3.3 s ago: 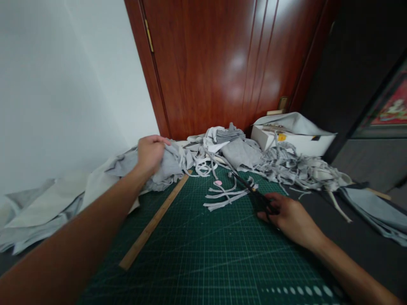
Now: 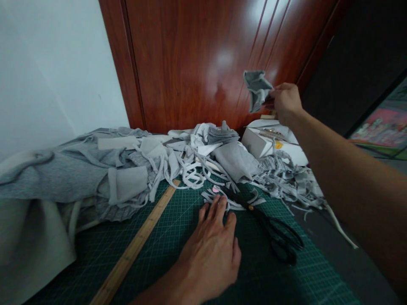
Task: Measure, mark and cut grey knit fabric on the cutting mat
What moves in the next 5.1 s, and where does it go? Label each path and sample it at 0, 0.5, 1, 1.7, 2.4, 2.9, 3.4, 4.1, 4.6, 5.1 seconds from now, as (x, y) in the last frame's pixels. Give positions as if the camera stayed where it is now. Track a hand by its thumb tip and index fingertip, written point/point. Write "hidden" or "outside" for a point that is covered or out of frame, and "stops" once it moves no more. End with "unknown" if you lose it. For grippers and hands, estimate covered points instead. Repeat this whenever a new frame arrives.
angular grey knit fabric piece: (257, 89) (256, 253) (237, 266) (240, 243) (262, 263) (233, 291) outside (234, 295) (139, 177) (138, 181)
left hand: (233, 242)/(235, 218) (225, 215)/(225, 203) (241, 238)/(221, 205) (195, 215)/(199, 199) (206, 214)/(188, 202) outside outside/(250, 304) outside/(228, 229) (122, 171)/(126, 159) (130, 200)/(127, 180)
right hand: (256, 92)/(254, 92) (250, 213)/(243, 209) (219, 257)/(226, 223) (272, 199)/(266, 210) (273, 189)/(275, 189) outside outside (254, 271)/(259, 280) (213, 163)/(211, 165) (184, 153)/(187, 148)

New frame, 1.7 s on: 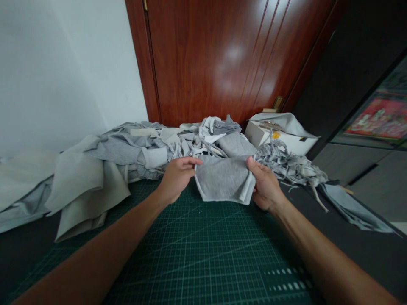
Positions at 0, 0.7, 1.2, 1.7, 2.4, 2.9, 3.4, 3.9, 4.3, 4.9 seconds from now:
angular grey knit fabric piece: (224, 180) (231, 180) (218, 201) (228, 225) (222, 216) (164, 148) (159, 155) (156, 153) (131, 152) (131, 152)
rectangular grey knit fabric piece: hidden hidden hidden hidden hidden hidden (202, 131) (207, 106) (199, 169) (195, 165)
left hand: (199, 172)/(202, 163) (205, 163)/(195, 158) (175, 215)/(173, 210) (228, 238)/(232, 223) (227, 230)/(222, 188) (154, 144)/(155, 138) (155, 168)/(152, 156) (154, 164)/(150, 151) (185, 143)/(193, 154) unknown
right hand: (245, 157)/(246, 169) (245, 149)/(250, 153) (254, 229)/(259, 230) (249, 254)/(253, 264) (239, 212)/(241, 218) (214, 145)/(213, 147) (192, 141)/(195, 137) (205, 98)/(200, 104) (187, 152)/(194, 143) (202, 152)/(203, 160)

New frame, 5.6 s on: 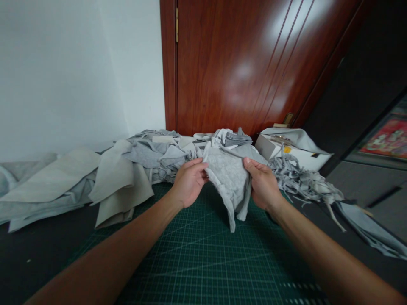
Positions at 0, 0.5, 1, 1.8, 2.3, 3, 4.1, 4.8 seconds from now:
rectangular grey knit fabric piece: (228, 176) (224, 168) (216, 173) (224, 196) (226, 194) (228, 214) (229, 198) (236, 221)
left hand: (212, 164)/(210, 161) (226, 173)/(226, 164) (216, 164)/(215, 157) (209, 178)/(199, 172) (206, 173)/(189, 172) (204, 192)/(199, 189) (217, 175)/(209, 185) (234, 221)/(234, 226)
right hand: (242, 157)/(238, 167) (217, 169)/(224, 169) (235, 158)/(238, 157) (238, 166)/(242, 162) (238, 164)/(242, 162) (226, 185)/(237, 192) (252, 187)/(259, 187) (251, 210)/(245, 208)

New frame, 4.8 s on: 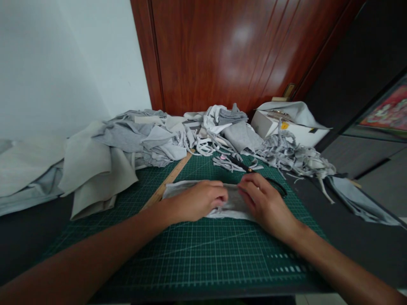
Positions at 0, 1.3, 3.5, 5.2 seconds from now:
rectangular grey knit fabric piece: (226, 202) (219, 207) (211, 205) (211, 205)
grey knit piece with curled white edges: (218, 127) (218, 127) (211, 113) (191, 152)
left hand: (224, 203)/(223, 207) (215, 232)/(218, 179) (230, 206)/(236, 187) unknown
right hand: (241, 191)/(235, 189) (227, 224)/(225, 185) (214, 116)/(216, 112) (197, 151)/(211, 137)

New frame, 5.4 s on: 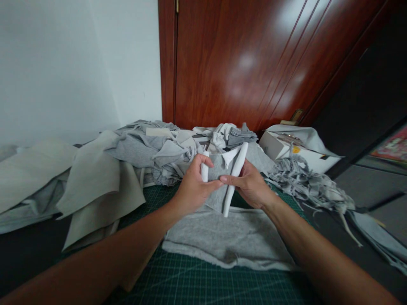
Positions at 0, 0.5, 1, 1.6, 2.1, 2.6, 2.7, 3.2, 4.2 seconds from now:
grey knit piece with curled white edges: (221, 176) (222, 174) (231, 174) (234, 167) (232, 175) (238, 165) (238, 166) (237, 168) (219, 200)
left hand: (221, 180)/(210, 167) (197, 178)/(203, 163) (218, 179)/(205, 167) (195, 178)/(204, 164) (215, 175)/(204, 169) (205, 176)/(205, 164) (203, 177)/(206, 164) (199, 178)/(209, 161) (213, 154)/(226, 161)
right hand: (219, 179)/(227, 159) (241, 172)/(250, 148) (250, 160)/(259, 151) (274, 143)/(267, 150) (258, 149)/(264, 155) (283, 142)/(278, 152) (287, 142)/(280, 154) (291, 142)/(282, 156) (237, 151)/(231, 161)

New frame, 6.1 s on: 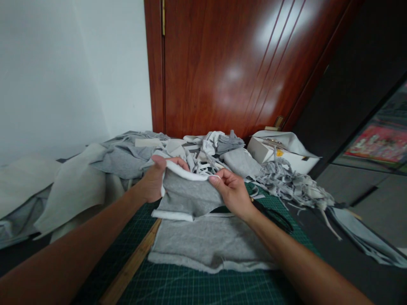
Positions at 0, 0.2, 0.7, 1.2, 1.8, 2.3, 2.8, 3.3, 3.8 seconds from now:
rectangular grey knit fabric piece: (213, 243) (213, 243) (218, 243) (233, 161) (238, 168) stops
grey knit piece with curled white edges: (189, 194) (191, 197) (178, 184) (177, 183) (227, 263) (227, 253) (224, 253) (221, 252) (214, 245)
left hand: (158, 154)/(186, 172) (194, 183)/(195, 178) (169, 144)/(178, 155) (167, 141)/(182, 149) (221, 220)/(229, 207) (226, 271)/(213, 275) (227, 259)/(244, 227) (242, 251)/(236, 223) (239, 248)/(247, 222)
right hand: (210, 177)/(218, 184) (214, 172)/(217, 188) (223, 222)/(229, 220) (231, 142)/(240, 143) (232, 237)/(233, 215) (240, 249)/(233, 252) (241, 246)/(231, 238) (249, 244)/(239, 243) (210, 226)/(218, 200)

